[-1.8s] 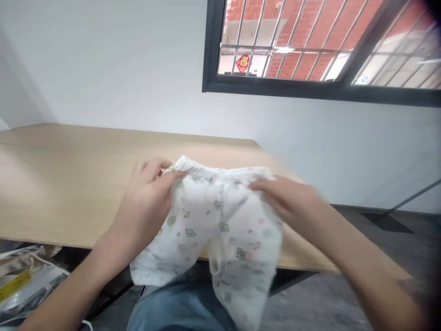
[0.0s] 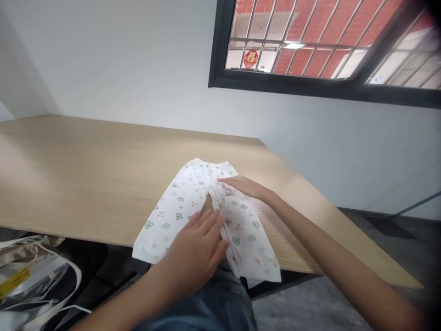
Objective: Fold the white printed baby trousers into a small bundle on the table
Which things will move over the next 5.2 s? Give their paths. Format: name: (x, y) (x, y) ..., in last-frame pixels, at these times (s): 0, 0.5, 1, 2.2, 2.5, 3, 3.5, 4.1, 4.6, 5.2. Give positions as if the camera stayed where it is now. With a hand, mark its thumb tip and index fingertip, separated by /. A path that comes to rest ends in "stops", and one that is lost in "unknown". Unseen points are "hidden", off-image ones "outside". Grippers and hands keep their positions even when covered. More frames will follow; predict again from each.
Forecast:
white printed baby trousers: (209, 204) (208, 200) (207, 201) (215, 220) (216, 214) (216, 219) (216, 217) (216, 235) (214, 233) (218, 214)
left hand: (224, 238)/(226, 217) (271, 269)/(273, 243) (250, 246)/(258, 227) (212, 204)/(217, 199) (219, 245)/(223, 222) (178, 257)/(203, 241) (190, 255)/(210, 250) (196, 300)/(209, 297) (203, 191)/(207, 187) (235, 232)/(248, 232)
right hand: (222, 178)/(215, 182) (225, 169)/(221, 171) (234, 162)/(230, 169) (204, 193)/(200, 203) (203, 181)/(198, 178) (202, 225)/(197, 206) (229, 268)/(213, 257) (234, 321)/(213, 318) (226, 192)/(219, 188) (199, 254)/(196, 228)

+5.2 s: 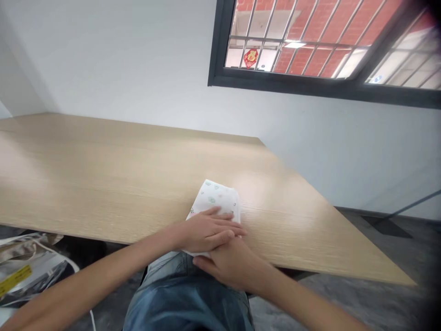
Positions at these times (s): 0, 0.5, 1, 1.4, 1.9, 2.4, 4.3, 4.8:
white printed baby trousers: (215, 211) (213, 225) (214, 235) (218, 221) (214, 218) (216, 219) (302, 320) (320, 304)
left hand: (231, 229)/(245, 229) (234, 184)/(239, 178) (180, 291)/(204, 237) (197, 208)/(190, 224) (210, 206)/(210, 190) (195, 207)/(191, 190) outside (290, 259)/(310, 248)
right hand: (196, 251)/(193, 225) (196, 303)/(186, 265) (241, 262)/(223, 249) (234, 211)/(237, 219) (222, 202)/(218, 192) (249, 241)/(241, 241) unknown

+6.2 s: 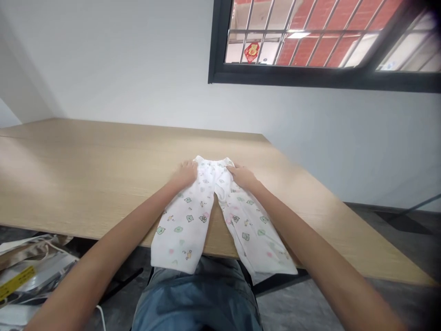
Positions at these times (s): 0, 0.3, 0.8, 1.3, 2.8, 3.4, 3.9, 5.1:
white printed baby trousers: (215, 200) (214, 202) (210, 203) (218, 201) (186, 212) (216, 220) (216, 214) (218, 253)
left hand: (199, 175)/(198, 167) (194, 200)/(198, 186) (196, 276)/(206, 239) (240, 215)/(245, 205) (160, 237)/(158, 218) (215, 209)/(221, 197) (226, 290)/(234, 245) (188, 305)/(204, 285)
right hand: (234, 173)/(225, 167) (213, 183)/(204, 180) (187, 173)/(182, 170) (229, 178)/(222, 182) (188, 164)/(187, 169) (209, 177)/(202, 182) (206, 168)/(206, 160) (255, 330)/(229, 316)

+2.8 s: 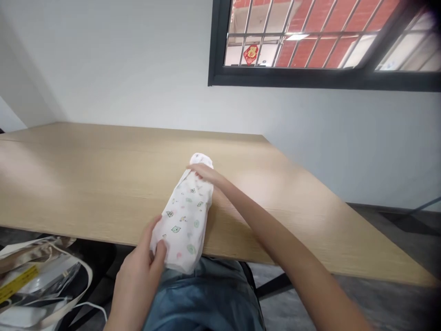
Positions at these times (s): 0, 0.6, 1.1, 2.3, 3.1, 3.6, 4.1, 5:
white printed baby trousers: (187, 213) (217, 221) (217, 215) (219, 253) (215, 212) (213, 214) (217, 253) (218, 228)
left hand: (162, 239)/(159, 220) (216, 210)/(222, 199) (228, 291)/(235, 246) (189, 304)/(205, 286) (233, 208)/(241, 205) (220, 185)/(226, 175) (193, 286)/(209, 252) (215, 214)/(217, 201)
right hand: (189, 166)/(188, 171) (209, 179)/(202, 184) (207, 170)/(206, 162) (256, 330)/(230, 315) (201, 245)/(197, 221) (210, 239)/(206, 234) (252, 288)/(226, 245) (225, 219)/(224, 203)

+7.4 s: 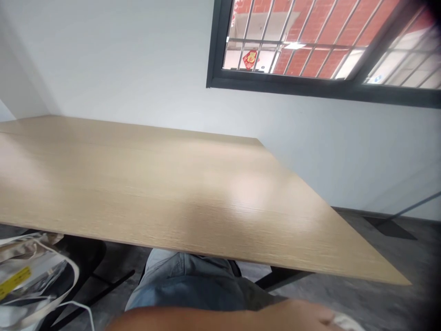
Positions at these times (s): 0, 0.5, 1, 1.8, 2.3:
white printed baby trousers: hidden (415, 246) (215, 213) (206, 203) (205, 206)

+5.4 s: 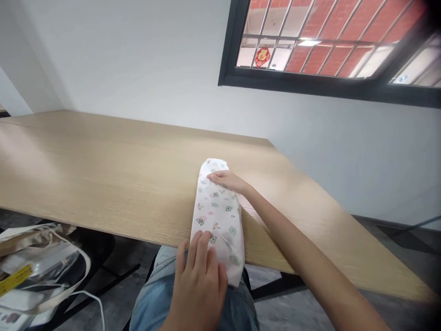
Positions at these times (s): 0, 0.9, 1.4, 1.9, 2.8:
left hand: (216, 258)/(218, 253) (186, 274)/(220, 249) (208, 250)/(220, 238) unknown

